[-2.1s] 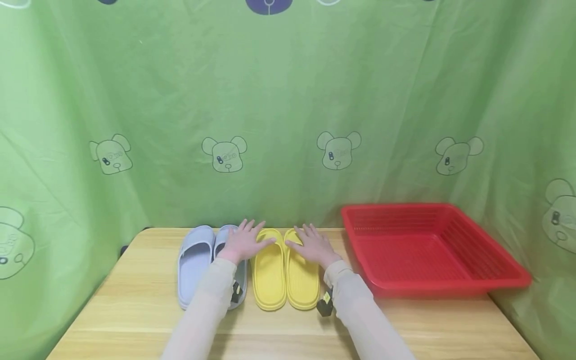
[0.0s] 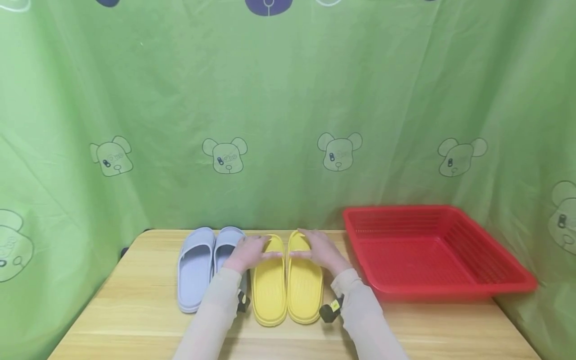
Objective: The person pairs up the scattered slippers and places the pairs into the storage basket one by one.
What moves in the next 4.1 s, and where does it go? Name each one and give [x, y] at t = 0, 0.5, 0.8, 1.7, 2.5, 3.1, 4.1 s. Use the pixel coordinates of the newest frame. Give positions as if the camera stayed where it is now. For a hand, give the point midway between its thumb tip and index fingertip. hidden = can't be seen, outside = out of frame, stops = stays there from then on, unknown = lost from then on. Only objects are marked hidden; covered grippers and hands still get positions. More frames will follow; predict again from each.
yellow slipper: [269, 279] [269, 276] [269, 274] [268, 273] [262, 270] [258, 261] [251, 249]
yellow slipper: [304, 277] [305, 275] [305, 273] [305, 274] [309, 270] [312, 259] [315, 248]
left hand: [291, 245] [290, 243] [289, 241] [287, 241] [280, 241] [273, 233] [262, 225]
right hand: [308, 240] [310, 239] [311, 238] [313, 241] [321, 239] [327, 233] [334, 225]

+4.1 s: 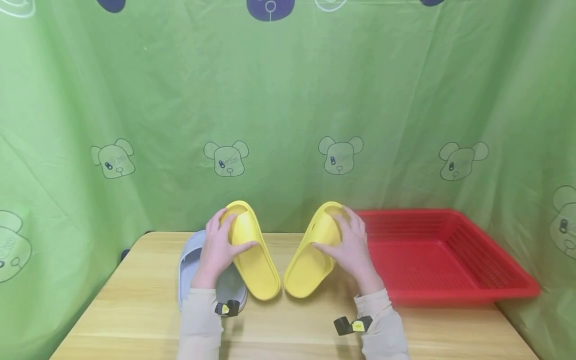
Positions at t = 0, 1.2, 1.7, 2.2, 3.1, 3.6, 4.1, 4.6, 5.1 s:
yellow slipper: [251, 252] [243, 239] [243, 235] [241, 231] [249, 229] [253, 229] [254, 228] [260, 228] [261, 227]
yellow slipper: [316, 251] [324, 239] [327, 236] [330, 233] [328, 228] [326, 226] stops
left hand: [262, 228] [245, 220] [241, 219] [238, 219] [242, 221] [246, 221] [247, 220] [254, 221] [255, 221]
right hand: [335, 228] [345, 222] [349, 220] [354, 220] [353, 218] [350, 218] stops

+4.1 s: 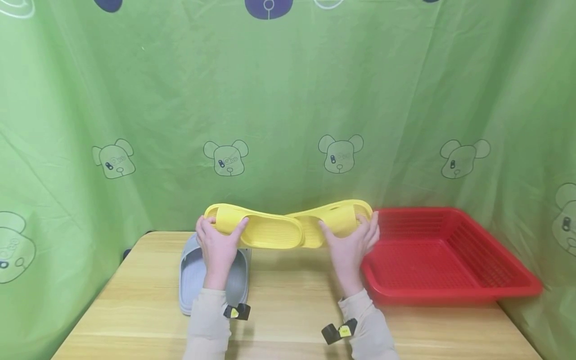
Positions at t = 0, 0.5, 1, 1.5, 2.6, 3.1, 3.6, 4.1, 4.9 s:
yellow slipper: [254, 227] [260, 228] [261, 226] [265, 226] [274, 227] [278, 229] [282, 231] [283, 232] [272, 229]
yellow slipper: [326, 225] [322, 226] [322, 226] [322, 226] [320, 229] [325, 229] [331, 228] [331, 228] [313, 226]
left hand: [247, 219] [254, 220] [255, 220] [261, 221] [272, 223] [269, 215] [269, 219] [270, 220] [257, 218]

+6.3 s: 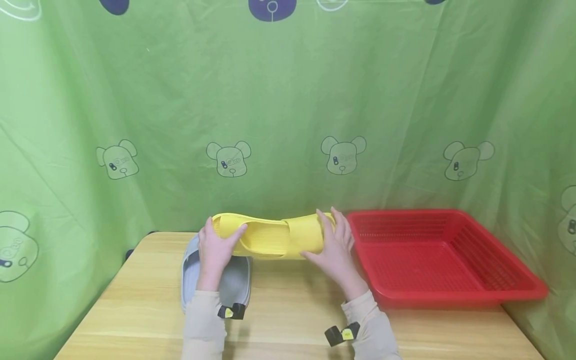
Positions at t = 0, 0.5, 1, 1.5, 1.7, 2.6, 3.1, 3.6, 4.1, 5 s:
yellow slipper: [299, 236] [300, 245] [301, 247] [300, 248] [301, 248] [301, 247] [301, 248] [300, 246] [298, 245] [296, 248]
right hand: [323, 230] [318, 239] [317, 243] stops

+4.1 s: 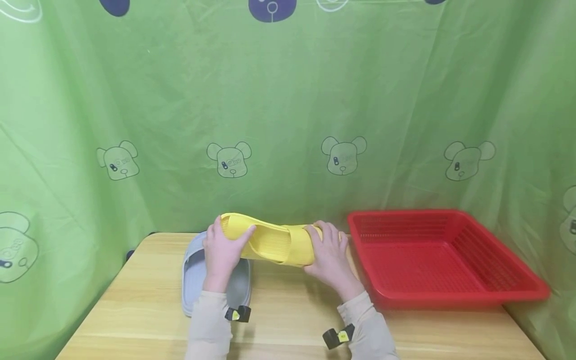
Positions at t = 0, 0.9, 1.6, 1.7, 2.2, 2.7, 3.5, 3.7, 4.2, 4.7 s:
left hand: [251, 220] [252, 221] [252, 222] [253, 221] [257, 222] [265, 231] [266, 238] [267, 239] stops

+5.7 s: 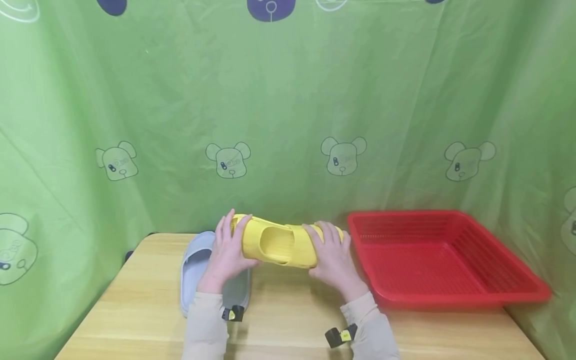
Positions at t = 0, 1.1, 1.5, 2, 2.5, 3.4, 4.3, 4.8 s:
yellow slipper: [274, 241] [275, 238] [281, 235] [290, 233] [297, 229] [309, 227] [337, 221] [353, 221]
yellow slipper: [301, 247] [307, 246] [314, 244] [324, 242] [331, 238] [345, 234] [376, 229] [393, 228]
left hand: [271, 239] [262, 228] [257, 224] unknown
right hand: [322, 246] [328, 245] [334, 243] [343, 241] [350, 239] [363, 235] [391, 230] [411, 230]

